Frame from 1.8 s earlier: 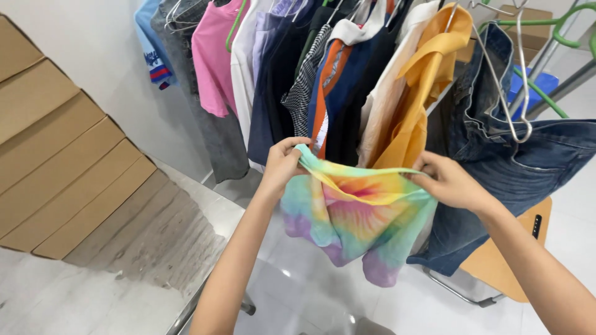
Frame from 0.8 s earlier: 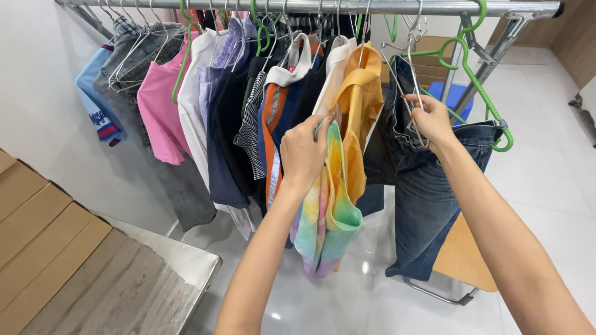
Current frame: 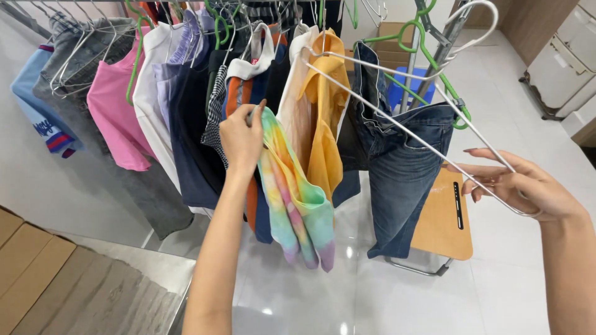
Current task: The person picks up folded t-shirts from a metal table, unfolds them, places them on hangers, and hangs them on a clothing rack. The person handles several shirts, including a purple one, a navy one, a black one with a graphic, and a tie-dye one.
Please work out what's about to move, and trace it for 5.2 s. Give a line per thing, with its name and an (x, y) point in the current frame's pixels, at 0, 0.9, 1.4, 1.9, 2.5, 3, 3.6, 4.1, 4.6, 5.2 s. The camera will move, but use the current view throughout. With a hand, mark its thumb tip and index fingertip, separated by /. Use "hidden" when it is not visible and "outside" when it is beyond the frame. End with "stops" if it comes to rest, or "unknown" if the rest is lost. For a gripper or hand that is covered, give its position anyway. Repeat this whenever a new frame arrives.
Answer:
pastel tie-dye t-shirt: (296, 195) (199, 234) (218, 200) (237, 226) (230, 224) (254, 226) (264, 231) (285, 224) (394, 238) (437, 263)
white wire hanger: (424, 121) (296, 169) (269, 157) (289, 144) (232, 170) (235, 168) (275, 164) (294, 150) (386, 177) (401, 187)
left hand: (261, 104)/(261, 114) (199, 153)/(182, 168) (229, 146)/(224, 134) (202, 144)/(192, 147) (147, 195)/(139, 201) (151, 207)/(152, 214) (156, 211)/(161, 210) (173, 205)/(160, 189) (289, 180)/(293, 184) (338, 146)/(329, 133)
right hand: (495, 178)/(468, 152) (376, 196)/(351, 196) (339, 208)/(314, 193) (348, 172)/(328, 185) (363, 171)/(364, 164) (363, 157)/(352, 143) (362, 152)/(357, 154) (380, 147)/(373, 152) (498, 231)/(479, 230) (466, 253)/(444, 247)

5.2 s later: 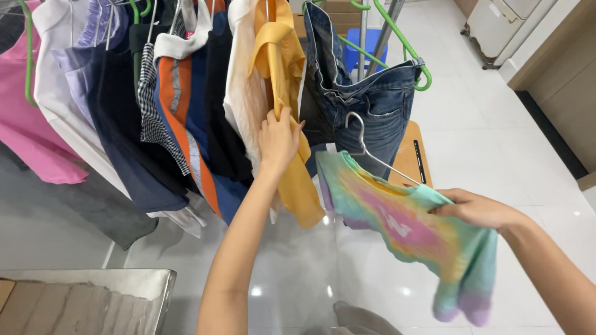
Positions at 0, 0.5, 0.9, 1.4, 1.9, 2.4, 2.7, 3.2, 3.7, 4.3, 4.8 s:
pastel tie-dye t-shirt: (410, 228) (326, 141) (321, 117) (319, 104) (312, 97) (316, 119) (317, 122) (291, 257) hidden hidden hidden
white wire hanger: (368, 158) (337, 58) (324, 16) (315, 13) stops
left hand: (299, 124)/(288, 110) (272, 128)/(268, 120) (274, 139)/(246, 91) (286, 154)/(273, 136) (291, 170)/(287, 170) (276, 192)/(275, 183) (229, 237)/(227, 234) outside outside outside outside
right hand: (435, 213)/(413, 210) (338, 139)/(331, 128) (327, 85)/(321, 75) (323, 78)/(316, 73) (319, 110)/(320, 73) (320, 160)/(326, 147) (297, 194)/(313, 202) outside outside outside outside

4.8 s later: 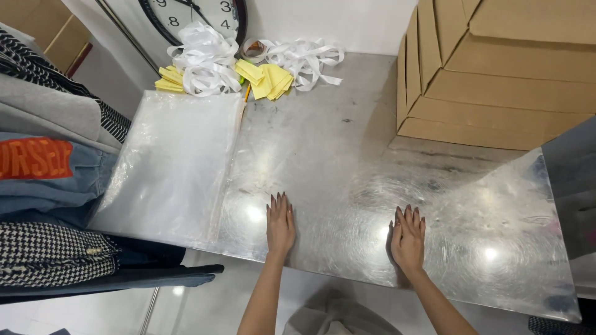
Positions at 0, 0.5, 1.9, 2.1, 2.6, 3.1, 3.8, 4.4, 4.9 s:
left hand: (289, 208)/(284, 193) (296, 212)/(288, 195) (317, 199)/(311, 188) (409, 209)/(406, 209) outside outside unknown
right hand: (398, 222)/(398, 207) (395, 222)/(397, 203) (481, 273)/(463, 271) outside unknown

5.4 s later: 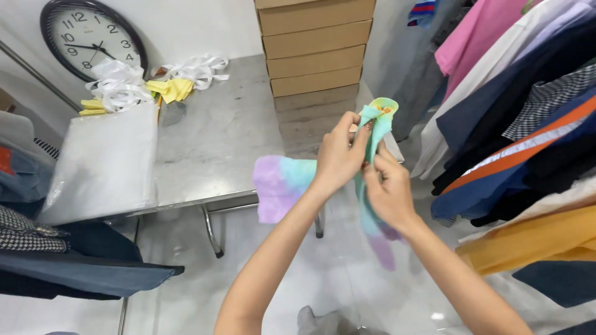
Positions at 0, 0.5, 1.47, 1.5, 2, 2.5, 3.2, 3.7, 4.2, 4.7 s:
pastel tie-dye t-shirt: (359, 181) (292, 164) (328, 159) (330, 160) (304, 208) (309, 196) (295, 192) (259, 187) (215, 158) (210, 107)
left hand: (368, 127)/(365, 129) (284, 116)/(288, 114) (268, 153)/(270, 163) (267, 152)/(270, 161) (289, 138)/(251, 98) (291, 195)/(281, 177) (248, 167)/(290, 171) (252, 167)/(260, 164) (209, 158)/(211, 152) (204, 113)/(212, 114)
right hand: (365, 166)/(360, 175) (326, 137)/(375, 96) (361, 112)/(353, 110) (364, 111)/(355, 109) (357, 135)/(372, 98) (308, 168)/(311, 176) (306, 163)/(309, 169) (272, 169)/(264, 174) (271, 148)/(253, 161) (237, 102)/(238, 104)

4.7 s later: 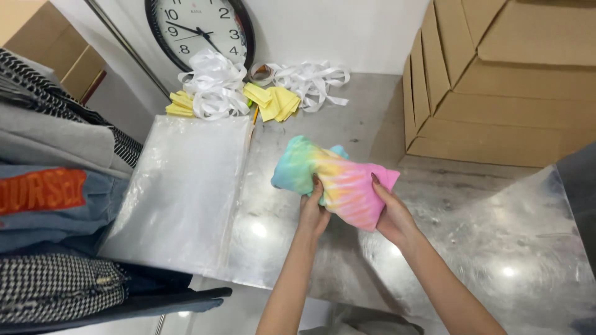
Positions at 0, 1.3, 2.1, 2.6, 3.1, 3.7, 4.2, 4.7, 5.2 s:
pastel tie-dye t-shirt: (335, 181) (366, 88) (368, 81) (368, 89) stops
left hand: (318, 175)/(324, 170) (341, 108)/(338, 122) (360, 110)/(362, 100) (416, 168)/(409, 161) outside outside outside unknown
right hand: (372, 179)/(367, 171) (377, 104)/(381, 87) (377, 115)/(376, 103) (461, 196)/(452, 192) outside unknown

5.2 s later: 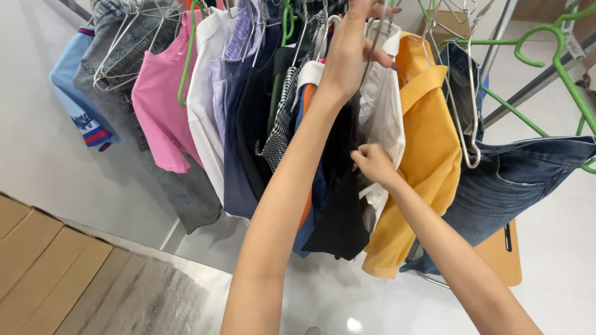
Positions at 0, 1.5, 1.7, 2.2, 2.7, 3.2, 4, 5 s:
black graphic t-shirt: (343, 205) (289, 322) outside outside outside outside outside outside
right hand: (354, 153)/(357, 167) (311, 213)/(310, 224) (267, 277)/(257, 278) outside outside outside outside outside

